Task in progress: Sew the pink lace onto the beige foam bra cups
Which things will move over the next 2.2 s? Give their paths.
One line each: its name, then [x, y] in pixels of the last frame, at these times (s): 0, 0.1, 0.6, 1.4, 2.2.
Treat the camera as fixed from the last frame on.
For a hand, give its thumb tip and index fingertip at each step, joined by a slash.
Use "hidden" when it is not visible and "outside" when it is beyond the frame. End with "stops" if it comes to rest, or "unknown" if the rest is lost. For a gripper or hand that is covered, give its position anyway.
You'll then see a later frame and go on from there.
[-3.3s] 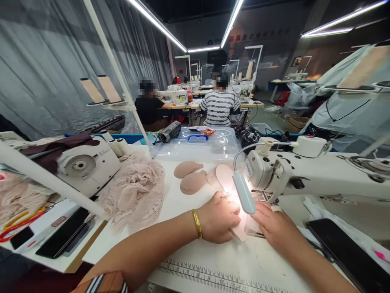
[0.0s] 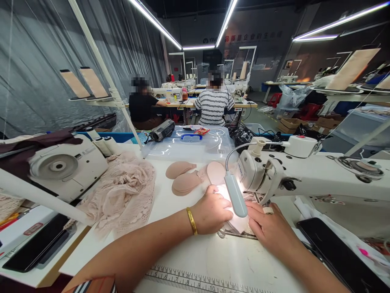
right hand: [253, 216]/[237, 208] [253, 215]/[238, 207] [256, 211]/[249, 206] [254, 217]/[247, 217] [247, 218]/[243, 226]

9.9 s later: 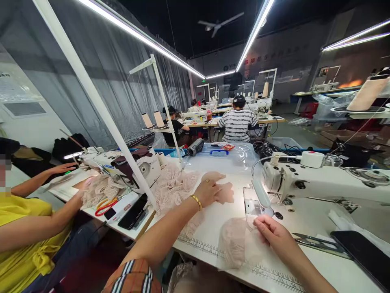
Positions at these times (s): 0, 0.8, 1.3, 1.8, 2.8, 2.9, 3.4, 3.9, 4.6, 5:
pink lace bra cup: [239, 242] [240, 239] [237, 245] [231, 226] [237, 217] [237, 218] [238, 213] [251, 213] [246, 203] [232, 206]
left hand: [217, 197]/[222, 189] [228, 187]/[230, 190] [251, 244]/[259, 225] [232, 220]/[229, 218] [257, 223]/[251, 220] [258, 225]/[251, 221] [261, 223]/[253, 219] [257, 215]/[255, 212] [250, 204]/[253, 204] [252, 251]/[258, 242]
right hand: [254, 218]/[258, 231] [259, 213]/[257, 222] [253, 231]/[250, 234] [258, 223]/[246, 217] [276, 222]/[263, 224] [277, 222]/[264, 226] [273, 220]/[264, 219] [275, 217]/[270, 220] [273, 214]/[266, 216] [249, 217]/[247, 202]

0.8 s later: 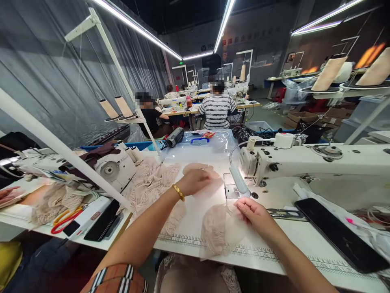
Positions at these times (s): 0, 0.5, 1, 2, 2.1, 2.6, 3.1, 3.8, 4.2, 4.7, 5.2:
pink lace bra cup: [221, 230] [217, 238] [211, 219] [218, 207] [218, 207] [219, 202] [231, 200] [226, 191] [213, 197] [217, 239] [223, 253]
left hand: [208, 179]/[210, 181] [231, 234]/[238, 213] [212, 213]/[209, 211] [237, 209]/[231, 207] [237, 210]/[231, 208] [240, 208]/[233, 205] [237, 200]/[235, 198] [230, 191]/[233, 191] [232, 241]/[237, 229] [216, 229]/[213, 214] [213, 224]/[218, 224]
right hand: [238, 201]/[236, 209] [232, 221]/[229, 224] [237, 212]/[225, 209] [253, 205]/[242, 209] [253, 205]/[243, 210] [250, 203]/[242, 204] [252, 200]/[247, 203] [250, 198]/[245, 201] [229, 206]/[227, 191] [233, 256]/[235, 226] [238, 253]/[238, 227]

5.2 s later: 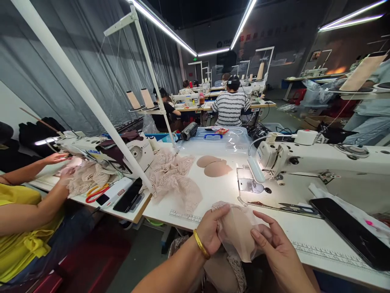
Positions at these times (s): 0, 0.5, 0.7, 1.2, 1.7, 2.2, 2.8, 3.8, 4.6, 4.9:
pink lace bra cup: [238, 230] [239, 230] [240, 231] [240, 216] [253, 215] [254, 211] [255, 208] [253, 198] [257, 194] [259, 193]
left hand: [230, 204]/[233, 207] [238, 207]/[239, 205] [239, 207]/[239, 204] [236, 195]/[236, 195] [244, 217]/[242, 217] [248, 211]/[246, 212] [246, 205]/[244, 206] [238, 190]/[239, 194] [246, 187]/[245, 193] unknown
right hand: [253, 231]/[251, 212] [257, 227]/[254, 211] [254, 228]/[254, 209] [251, 232]/[252, 206] [261, 194]/[258, 201] [266, 193]/[256, 197] [266, 189]/[256, 193] [264, 199]/[260, 205] [273, 195]/[266, 197] [270, 189]/[264, 187]

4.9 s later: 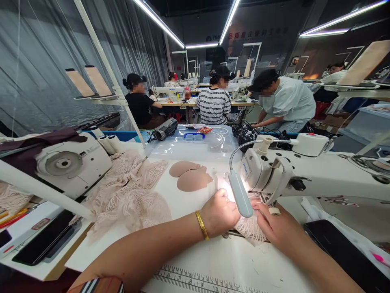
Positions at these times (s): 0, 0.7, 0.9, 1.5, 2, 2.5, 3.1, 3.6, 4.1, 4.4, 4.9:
right hand: [259, 212]/[250, 208] [245, 230]/[237, 213] [253, 219]/[241, 219] [247, 223]/[241, 209] [251, 212]/[241, 202] [260, 220]/[242, 212] [259, 222]/[239, 211] [256, 223]/[241, 226] [257, 220]/[239, 211] [256, 215]/[241, 206] [257, 214]/[247, 206]

